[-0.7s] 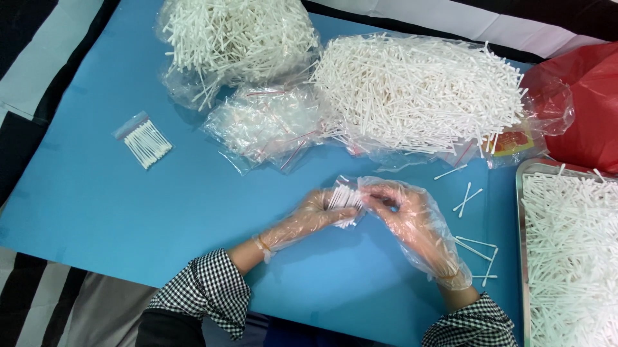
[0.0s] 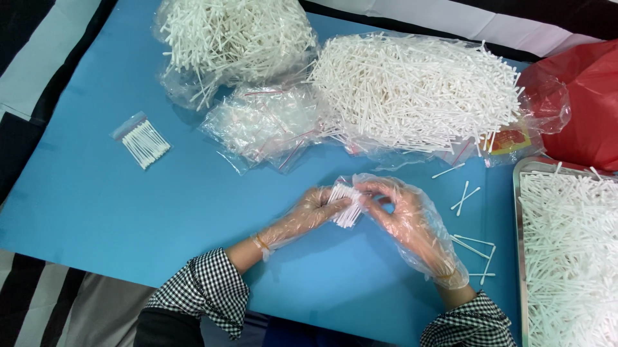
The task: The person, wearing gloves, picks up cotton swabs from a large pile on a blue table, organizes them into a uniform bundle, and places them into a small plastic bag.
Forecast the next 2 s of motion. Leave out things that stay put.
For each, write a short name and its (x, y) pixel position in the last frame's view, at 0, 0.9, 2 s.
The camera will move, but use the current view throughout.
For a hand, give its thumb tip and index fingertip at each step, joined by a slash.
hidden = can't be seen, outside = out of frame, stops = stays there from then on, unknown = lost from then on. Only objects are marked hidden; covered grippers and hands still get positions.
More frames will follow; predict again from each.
left hand: (349, 205)/(344, 213) (342, 179)/(345, 187) (352, 200)/(351, 193)
right hand: (357, 199)/(354, 190) (361, 181)/(362, 183) (349, 200)/(353, 191)

